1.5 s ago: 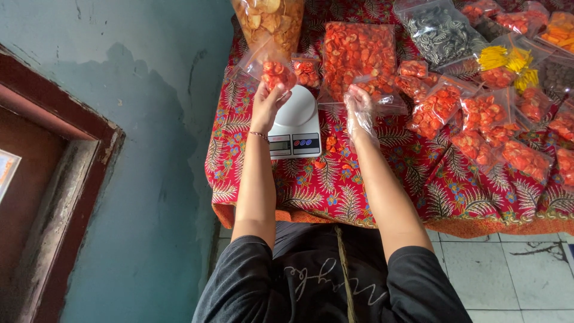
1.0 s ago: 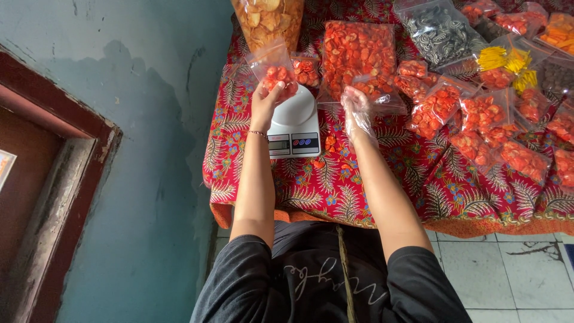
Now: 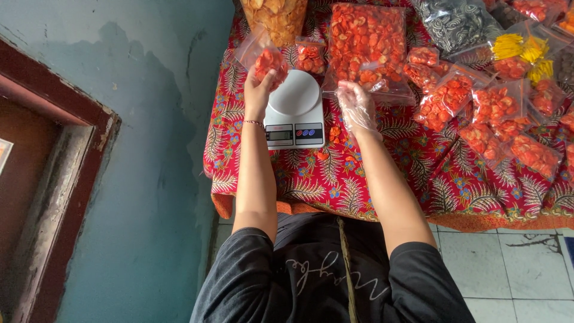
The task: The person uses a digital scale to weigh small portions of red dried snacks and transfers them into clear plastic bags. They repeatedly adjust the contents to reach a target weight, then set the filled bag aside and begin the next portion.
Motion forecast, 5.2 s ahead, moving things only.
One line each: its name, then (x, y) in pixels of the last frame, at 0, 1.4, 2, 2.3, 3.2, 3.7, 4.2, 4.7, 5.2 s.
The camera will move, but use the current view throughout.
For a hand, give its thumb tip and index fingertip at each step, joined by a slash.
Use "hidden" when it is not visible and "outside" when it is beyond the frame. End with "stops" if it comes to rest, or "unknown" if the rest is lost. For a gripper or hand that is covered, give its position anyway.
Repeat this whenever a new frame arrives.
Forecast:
small clear zip bag of red snacks: (265, 61) (288, 96) (288, 96) (288, 96) (287, 94) (284, 89) stops
left hand: (274, 70)/(267, 60) (255, 75)/(250, 58) (272, 79)/(269, 71) (275, 81)/(274, 76) (282, 91)/(271, 83) (270, 75)/(263, 82) (270, 74)/(264, 81) (276, 80)/(269, 77) (290, 115)/(294, 95)
right hand: (338, 92)/(339, 82) (346, 86)/(348, 78) (346, 88)/(346, 77) (345, 88)/(346, 77) (360, 104)/(359, 98) (361, 103)/(366, 89) (362, 105)/(364, 94) (365, 107)/(362, 92) (355, 93)/(359, 89)

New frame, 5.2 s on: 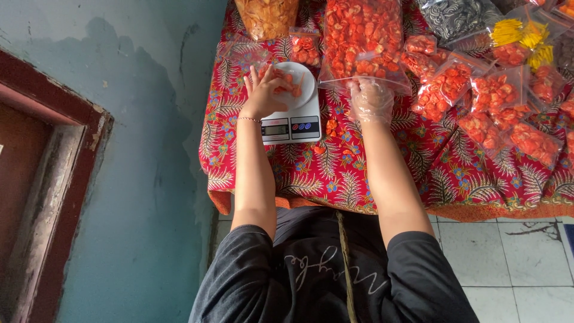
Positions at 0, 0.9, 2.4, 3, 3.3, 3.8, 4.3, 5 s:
small clear zip bag of red snacks: (283, 83) (289, 87) (281, 63) (296, 67) (300, 79) (305, 83) (308, 82) (286, 52)
pinch of red dried snacks: hidden hidden (350, 91) (335, 94) (337, 78) (323, 82) hidden hidden
left hand: (286, 110)/(290, 90) (300, 104)/(299, 84) (290, 79)/(273, 55) (291, 79)/(292, 69) (296, 86)/(300, 72) (303, 89)/(307, 76) (305, 88)/(308, 75) (300, 72)/(282, 50)
right hand: (352, 86)/(356, 82) (357, 78)/(358, 75) (344, 87)/(345, 89) (335, 89)/(333, 95) (339, 79)/(340, 75) (330, 82)/(330, 79) (335, 77)/(334, 78) (365, 69)/(362, 58)

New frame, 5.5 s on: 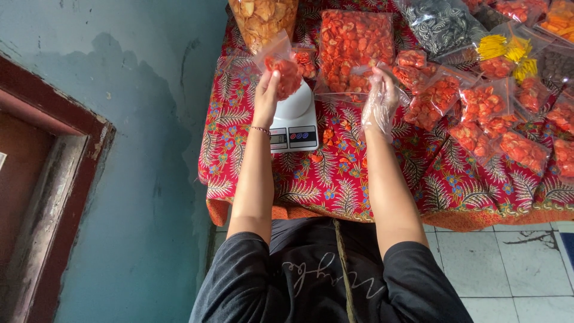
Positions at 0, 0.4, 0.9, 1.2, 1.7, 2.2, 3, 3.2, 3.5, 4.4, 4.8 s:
small clear zip bag of red snacks: (280, 69) (275, 69) (276, 82) (276, 91) stops
left hand: (283, 72)/(284, 68) (288, 76)/(279, 66) (281, 93)/(275, 67) (284, 104)/(278, 69) (272, 91)/(264, 67) (276, 88)/(266, 72) (273, 83)/(258, 69) (273, 82)/(258, 70) (274, 82)/(258, 69) (279, 92)/(264, 75) (282, 92)/(266, 76)
right hand: (376, 76)/(373, 69) (374, 77)/(370, 71) (350, 82)/(348, 80) (348, 84)/(346, 80) (332, 101)/(332, 113) (343, 103)/(350, 92) (359, 99)/(359, 79) (360, 94)/(369, 86) (356, 95)/(354, 89) (362, 86)/(366, 77) (355, 92)/(364, 92)

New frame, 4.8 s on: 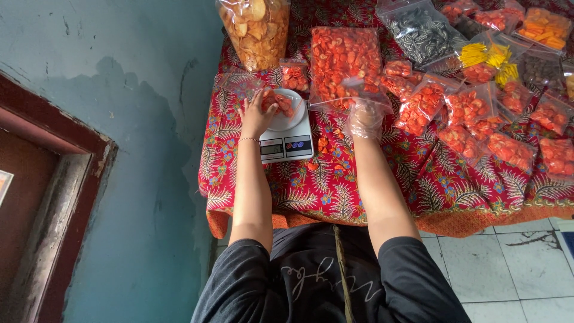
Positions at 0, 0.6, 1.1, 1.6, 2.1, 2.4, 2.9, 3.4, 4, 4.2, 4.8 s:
small clear zip bag of red snacks: (277, 102) (277, 102) (277, 106) (270, 105) (289, 112) (296, 113) (299, 111) (300, 113) (303, 113) stops
pinch of red dried snacks: hidden hidden (346, 108) (335, 118) (310, 116) (308, 115) (306, 113) (306, 115) hidden hidden hidden
left hand: (279, 103)/(263, 89) (279, 105)/(264, 87) (300, 126)/(289, 104) (293, 119)/(288, 115) (302, 118)/(301, 115) (306, 114)/(304, 112) (302, 110)/(300, 109) (305, 110)/(302, 109) (308, 111)/(307, 108) (311, 111)/(307, 105) (312, 110)/(306, 95)
right hand: (349, 101)/(358, 101) (357, 102)/(353, 100) (349, 109)/(350, 109) (336, 117)/(341, 117) (315, 116)/(313, 112) (317, 118)/(311, 109) (317, 115)/(314, 100) (315, 118)/(310, 103) (314, 114)/(308, 101) (311, 112)/(309, 101) (311, 115)/(311, 97)

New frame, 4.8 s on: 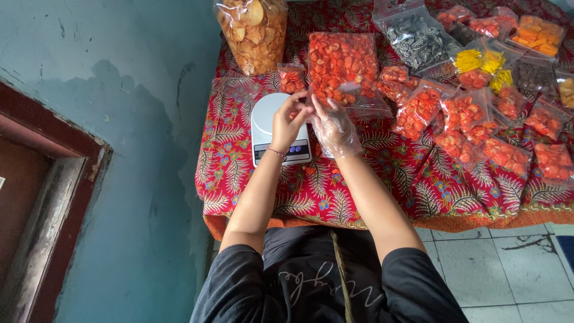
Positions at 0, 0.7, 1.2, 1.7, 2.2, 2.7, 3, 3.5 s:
small clear zip bag of red snacks: (305, 108) (306, 108) (306, 107) (272, 83) (268, 87) (259, 87) (272, 109) (275, 110)
left hand: (314, 109)/(308, 94) (302, 120)/(304, 105) (300, 118)/(301, 103) (291, 103)/(277, 90) (277, 95)/(268, 86) (266, 97)/(262, 91) (267, 122)/(271, 92) (258, 113)/(255, 90)
right hand: (312, 114)/(313, 96) (316, 109)/(318, 91) (320, 109)/(320, 97) (341, 100)/(342, 88) (332, 106)/(331, 100) (324, 116)/(321, 109) (318, 128)/(319, 126) (332, 118)/(344, 111)

